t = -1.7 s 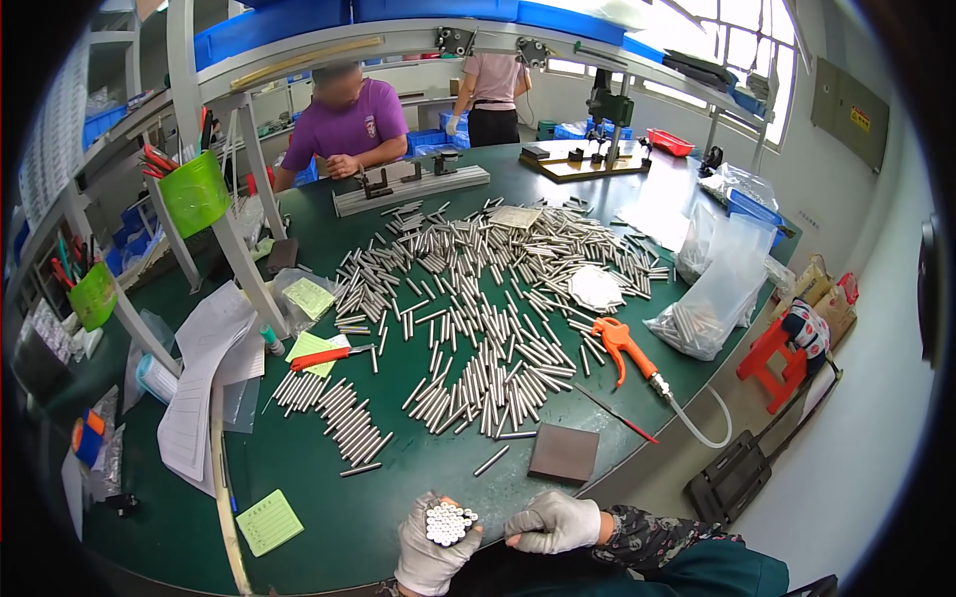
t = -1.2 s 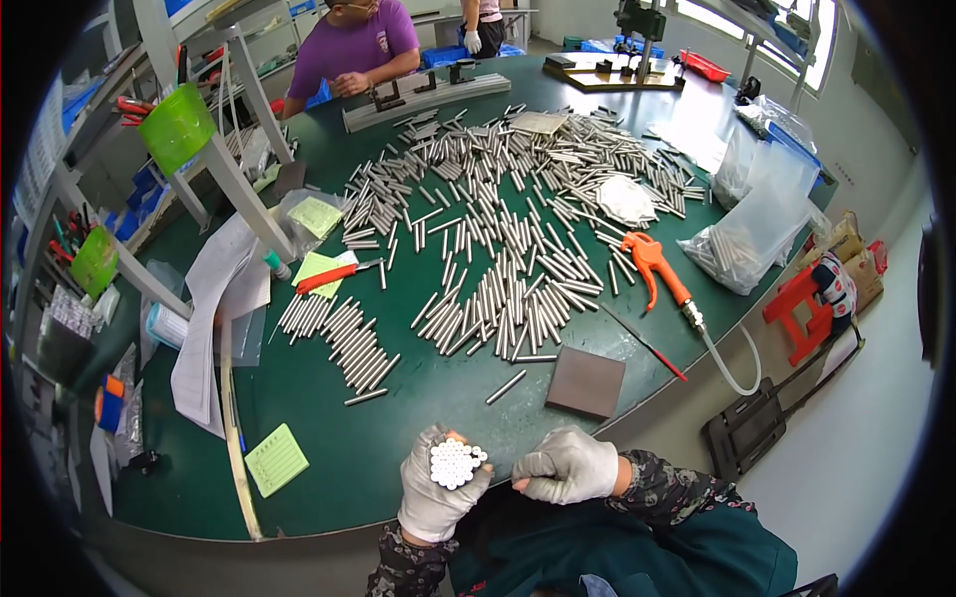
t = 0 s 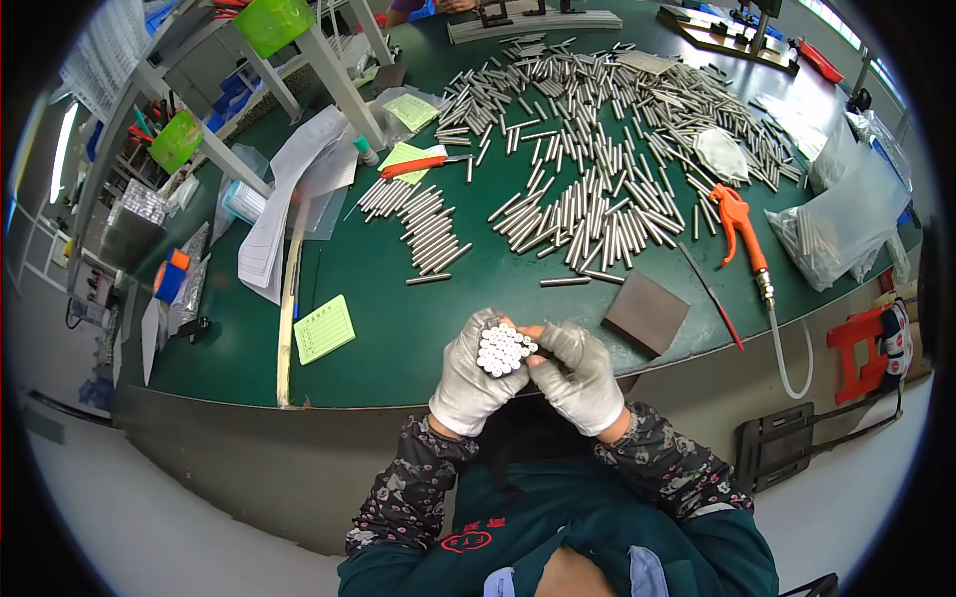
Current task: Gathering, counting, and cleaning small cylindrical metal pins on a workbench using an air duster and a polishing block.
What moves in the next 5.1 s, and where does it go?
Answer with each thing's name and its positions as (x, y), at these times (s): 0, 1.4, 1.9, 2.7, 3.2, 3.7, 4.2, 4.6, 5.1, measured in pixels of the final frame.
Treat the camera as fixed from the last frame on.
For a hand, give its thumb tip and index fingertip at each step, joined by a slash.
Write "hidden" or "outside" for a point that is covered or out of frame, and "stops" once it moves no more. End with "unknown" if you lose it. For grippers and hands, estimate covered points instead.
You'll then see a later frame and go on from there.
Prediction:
bundle of metal pins: (503, 351) (509, 350) (515, 351) (520, 346) (518, 346) (521, 344) (519, 346) (518, 347) (490, 329)
right hand: (528, 361)/(524, 331) (550, 353)/(552, 342) (546, 351)/(543, 336) (548, 341)/(550, 331) (555, 340)/(556, 334) (555, 340)/(559, 332) (554, 340)/(557, 333) (553, 338)/(555, 331) (618, 360)/(627, 276)

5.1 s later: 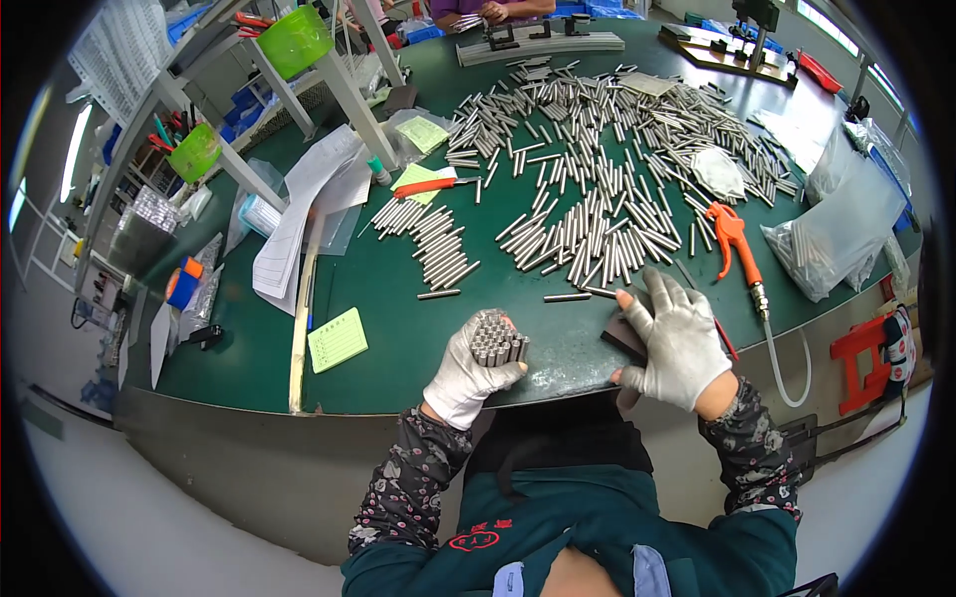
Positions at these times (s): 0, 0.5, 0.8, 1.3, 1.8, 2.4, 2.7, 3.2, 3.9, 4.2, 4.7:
bundle of metal pins: (496, 342) (486, 339) (482, 342) (505, 346) (515, 357) (513, 360) (511, 358) (505, 354) (498, 338) (500, 339) (506, 340)
brown polishing block: (627, 331) (532, 342) (523, 341) (633, 295) (655, 306) stops
left hand: (529, 370)/(510, 324) (532, 363)/(514, 317) (528, 368)/(516, 318) (532, 374)/(518, 329) (546, 383)/(526, 331) (540, 383)/(520, 334) (540, 382)/(516, 332) (530, 379)/(513, 323) (532, 371)/(504, 293) (534, 374)/(496, 285) (545, 375)/(499, 278)
right hand: (617, 371)/(625, 291) (545, 381)/(509, 327) (545, 368)/(513, 318) (626, 333)/(624, 274) (528, 383)/(530, 333) (526, 383)/(526, 336) (524, 382)/(525, 337) (518, 375)/(519, 337) (509, 361)/(512, 323) (507, 361)/(510, 321) (515, 364)/(522, 320)

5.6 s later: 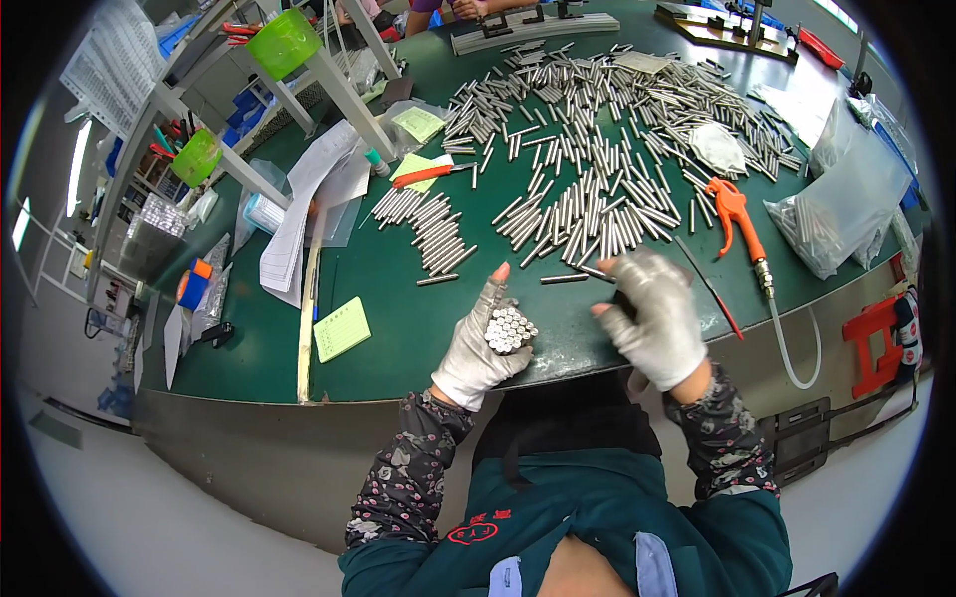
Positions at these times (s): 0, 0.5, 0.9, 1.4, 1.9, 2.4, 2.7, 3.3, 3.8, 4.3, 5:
bundle of metal pins: (508, 330) (507, 330) (508, 332) (510, 333) (508, 340) (505, 341) (505, 326) (487, 267) (816, 120) (847, 211) hidden
brown polishing block: (627, 303) (570, 306) (519, 321) (601, 287) (595, 291) (592, 295) (590, 291) (734, 191) stops
clear plastic bag of pins: (838, 207) (838, 207) (838, 207) (838, 207) (838, 207) (838, 207) (838, 207) (838, 207) (832, 209) (823, 234) (825, 229)
left hand: (530, 357)/(502, 268) (535, 362)/(500, 269) (532, 351)/(500, 261) (527, 359)/(511, 276) (527, 360)/(515, 282) (525, 363)/(513, 287) (527, 348)/(511, 280) (475, 232)/(479, 223) (821, 102)/(817, 86) (842, 236)/(850, 218) (821, 223)/(822, 213)
right hand: (597, 322)/(603, 266) (578, 348)/(570, 284) (538, 340)/(523, 287) (600, 320)/(602, 270) (594, 329)/(591, 277) (591, 333)/(588, 280) (590, 330)/(593, 271) (802, 299)/(820, 252) (871, 237)/(867, 229) (870, 257)/(871, 247) (868, 252)/(872, 245)

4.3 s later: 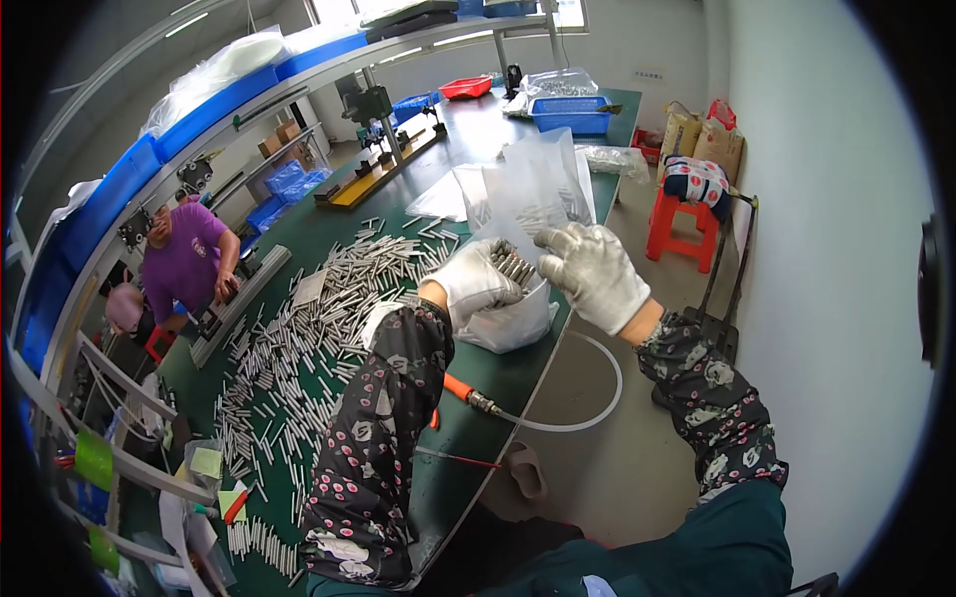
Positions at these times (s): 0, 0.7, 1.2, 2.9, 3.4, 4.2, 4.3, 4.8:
clear plastic bag of pins: (508, 307) (504, 303) (501, 286) (487, 294) stops
small batch of loose metal pins: hidden hidden hidden (366, 512) (388, 534) (394, 529) stops
left hand: (521, 292)/(521, 263) (508, 288)/(507, 275) (352, 363)/(352, 322) (405, 552)/(364, 513) (410, 569)/(386, 545) (427, 563)/(397, 534) stops
right hand: (560, 275)/(553, 267) (553, 275)/(550, 267) (561, 243)/(555, 233) (401, 534)/(369, 505) (434, 546)/(390, 525) (431, 544)/(384, 507) (431, 553)/(390, 510) (443, 536)/(412, 512)

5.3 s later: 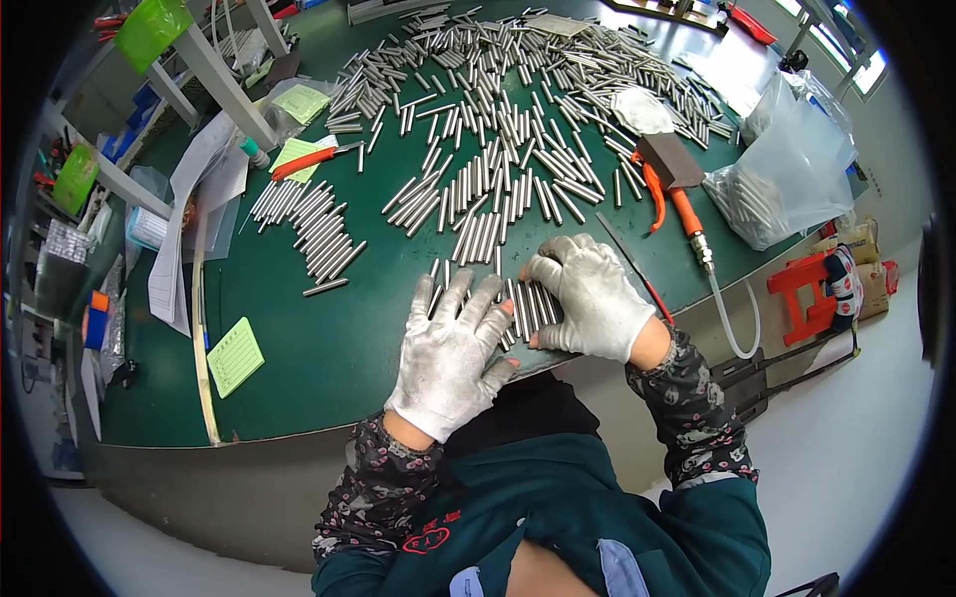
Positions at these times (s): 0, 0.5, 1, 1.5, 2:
single metal pin: hidden (553, 335) (600, 292) hidden hidden
left hand: (506, 364)/(510, 306) (509, 361)/(516, 314) (512, 353)/(514, 307) (514, 364)/(519, 328) (527, 361)/(517, 318)
right hand: (541, 340)/(534, 273) (543, 360)/(553, 312) (592, 301)/(609, 301) (541, 352)/(535, 306) (557, 330)/(550, 300)

